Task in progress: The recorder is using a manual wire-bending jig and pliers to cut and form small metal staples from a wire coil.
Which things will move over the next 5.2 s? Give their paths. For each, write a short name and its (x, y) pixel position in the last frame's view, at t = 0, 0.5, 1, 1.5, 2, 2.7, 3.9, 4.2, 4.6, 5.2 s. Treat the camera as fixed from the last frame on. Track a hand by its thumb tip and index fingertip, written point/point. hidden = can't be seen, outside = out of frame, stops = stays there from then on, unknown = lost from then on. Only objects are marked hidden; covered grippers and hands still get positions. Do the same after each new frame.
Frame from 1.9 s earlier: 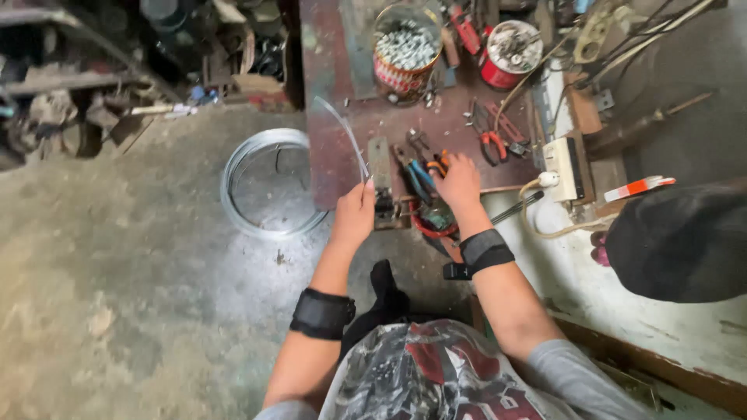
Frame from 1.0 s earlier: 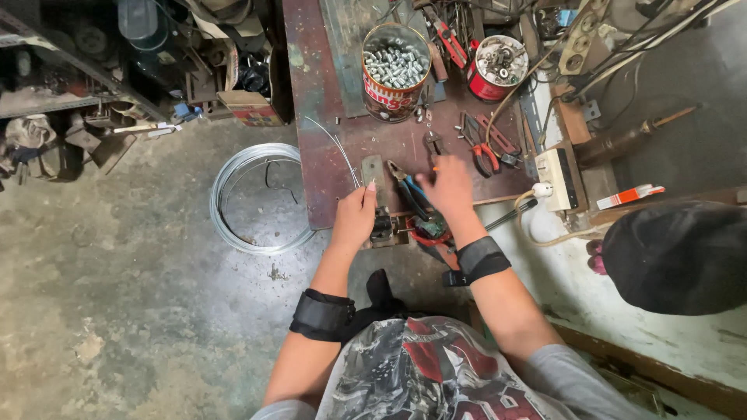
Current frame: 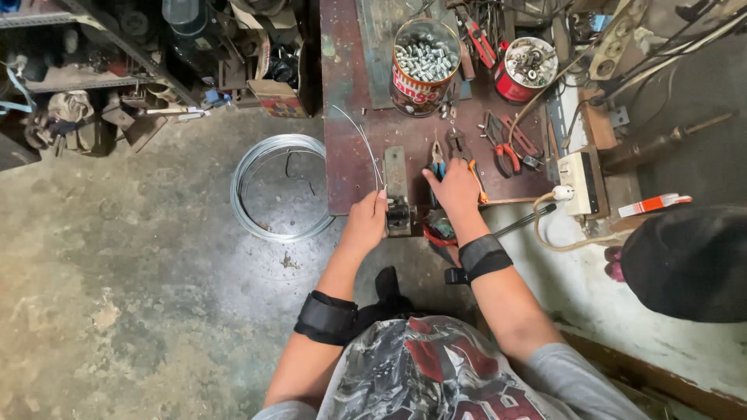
metal jig crank handle: (418, 218) (418, 209) (418, 194) (415, 183) (417, 183) (416, 208) (409, 230) (412, 198) (413, 214) (408, 189)
left hand: (383, 192)/(383, 210) (384, 206)/(384, 222) (379, 203)/(381, 219) (384, 207)/(391, 216) (384, 207)/(389, 220) (381, 210)/(381, 216) stops
right hand: (425, 177)/(454, 170) (421, 216)/(418, 205) (427, 194)/(424, 188) (421, 173)/(418, 167) (421, 176)/(419, 168) (424, 211)/(422, 200) (424, 247)/(421, 239) (430, 199)/(423, 189) (423, 214)/(421, 207) (418, 178)/(415, 172)

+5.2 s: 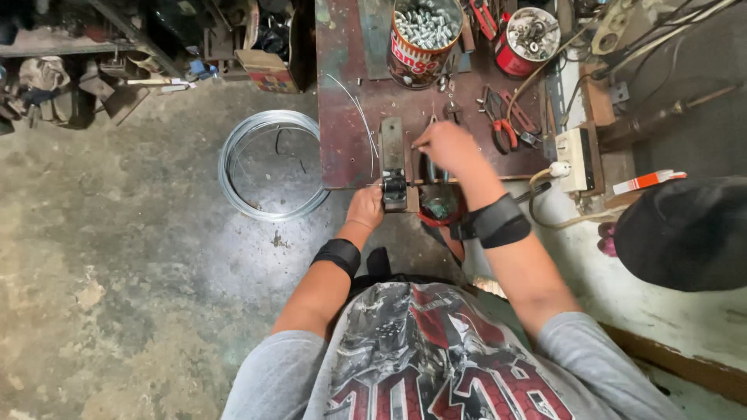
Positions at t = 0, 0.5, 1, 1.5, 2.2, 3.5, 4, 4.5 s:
metal jig crank handle: (412, 161) (422, 189) (417, 191) (422, 163) (419, 176) (414, 191) (417, 169) (410, 166)
right hand: (420, 152)/(417, 145) (435, 199)/(428, 191) (427, 195)/(426, 189) (431, 158)/(426, 149) (434, 179)/(427, 169) (424, 206)/(424, 194) (430, 170)/(423, 157) (415, 166)/(412, 161)

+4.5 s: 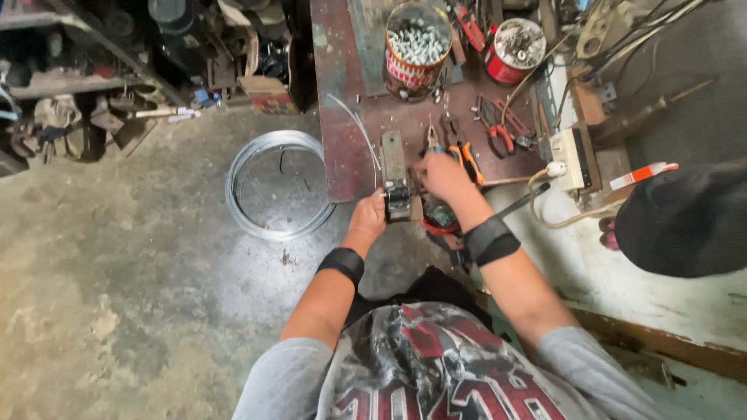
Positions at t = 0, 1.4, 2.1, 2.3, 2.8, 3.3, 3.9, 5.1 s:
metal jig crank handle: (414, 178) (419, 187) (413, 207) (419, 210) (413, 175) (421, 209) (416, 201) (416, 173)
right hand: (419, 179)/(416, 174) (431, 186)/(425, 181) (426, 230)/(421, 220) (433, 231)/(425, 219) (418, 167)/(415, 158) (436, 226)/(429, 218) (424, 212)/(424, 203) (423, 175)/(419, 164)

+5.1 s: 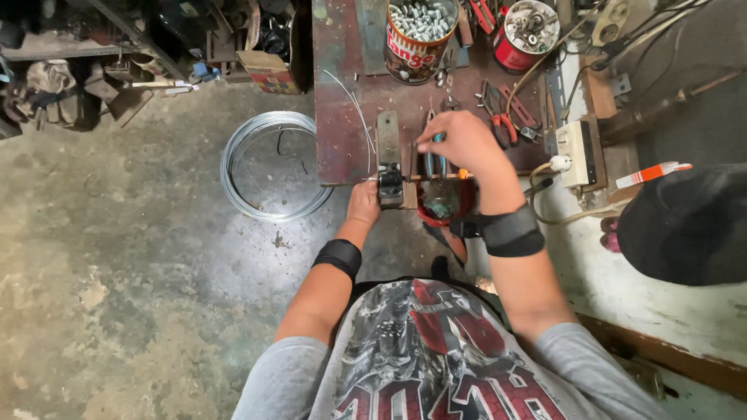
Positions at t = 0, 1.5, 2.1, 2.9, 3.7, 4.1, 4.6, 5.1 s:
metal jig crank handle: (412, 159) (413, 175) (407, 198) (408, 194) (409, 192) (405, 157) (403, 192) (412, 184)
left hand: (374, 181)/(379, 187) (368, 176)/(379, 167) (371, 182)/(381, 168) (370, 179)/(370, 161) (371, 178)/(372, 161) (374, 177)/(376, 164) (371, 175)/(378, 161) (374, 173)/(374, 189)
right hand: (420, 161)/(416, 148) (423, 181)/(418, 169) (419, 226)/(415, 213) (424, 220)/(418, 210) (426, 217)/(418, 206) (407, 145)/(409, 141) (416, 209)/(413, 207) (414, 191)/(419, 189)

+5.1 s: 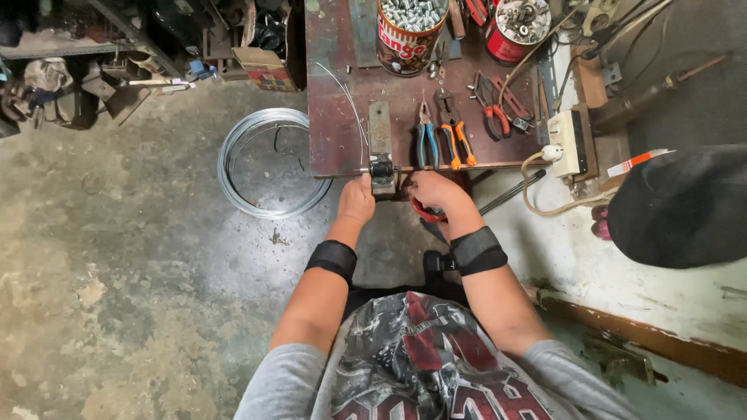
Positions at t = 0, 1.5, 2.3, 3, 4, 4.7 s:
metal jig crank handle: (405, 183) (408, 170) (404, 159) (402, 158) (407, 197) (405, 181)
left hand: (366, 173)/(367, 189) (366, 179)/(369, 193) (369, 182)/(370, 196) (370, 182)/(371, 198) (366, 181)/(371, 168) (366, 181)/(371, 170)
right hand: (407, 190)/(412, 189) (418, 177)/(417, 171) (414, 147)/(414, 137) (411, 143)/(409, 136) (422, 223)/(417, 210) (410, 185)/(407, 175)

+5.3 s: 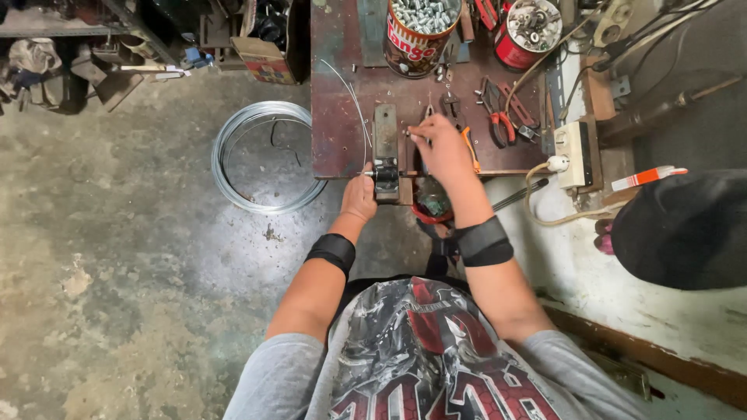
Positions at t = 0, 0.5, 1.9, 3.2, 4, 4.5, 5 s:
metal jig crank handle: (407, 150) (412, 190) (407, 194) (405, 163) (408, 175) (411, 151) (415, 183)
right hand: (412, 142)/(409, 132) (428, 212)/(421, 201) (424, 225)/(418, 211) (420, 163)/(422, 161) (421, 190)/(422, 184) (414, 141)/(419, 136) (433, 206)/(423, 197)

